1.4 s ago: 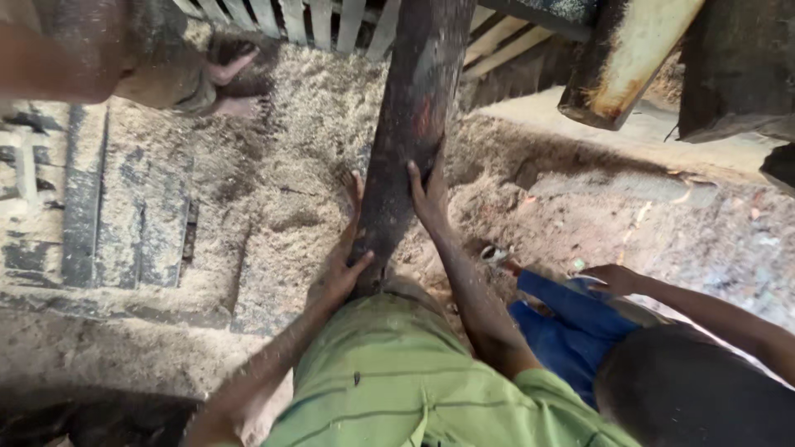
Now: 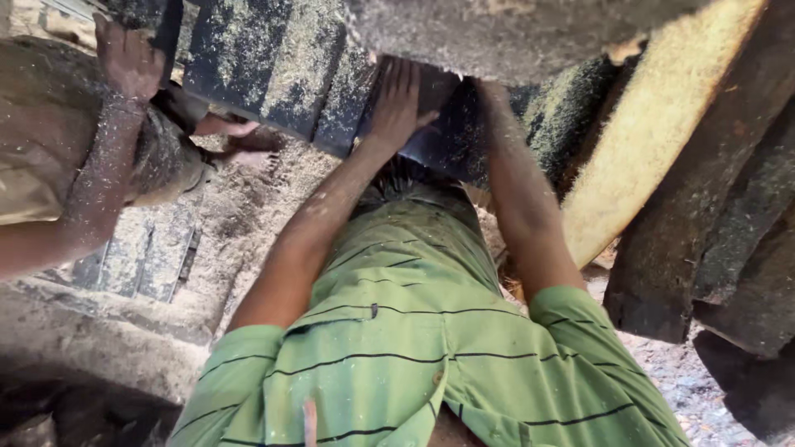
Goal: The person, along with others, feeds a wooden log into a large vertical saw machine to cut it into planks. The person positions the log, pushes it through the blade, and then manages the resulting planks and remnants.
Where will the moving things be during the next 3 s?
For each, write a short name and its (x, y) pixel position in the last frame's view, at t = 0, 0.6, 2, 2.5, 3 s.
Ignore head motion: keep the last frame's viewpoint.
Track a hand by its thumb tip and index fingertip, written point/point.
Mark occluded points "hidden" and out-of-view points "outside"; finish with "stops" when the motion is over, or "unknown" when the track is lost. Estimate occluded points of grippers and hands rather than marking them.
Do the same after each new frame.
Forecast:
dark wooden plank with red mark: (420, 84) (397, 77) (351, 266) (347, 208) (412, 112)
left hand: (435, 114)/(411, 68) (400, 147)/(387, 112) (291, 364)/(304, 363) (291, 317)/(302, 317) (371, 159)/(363, 168)
right hand: (473, 37)/(487, 40) (496, 151)/(547, 158) (344, 337)/(380, 310) (334, 234)/(377, 211) (437, 271)/(445, 263)

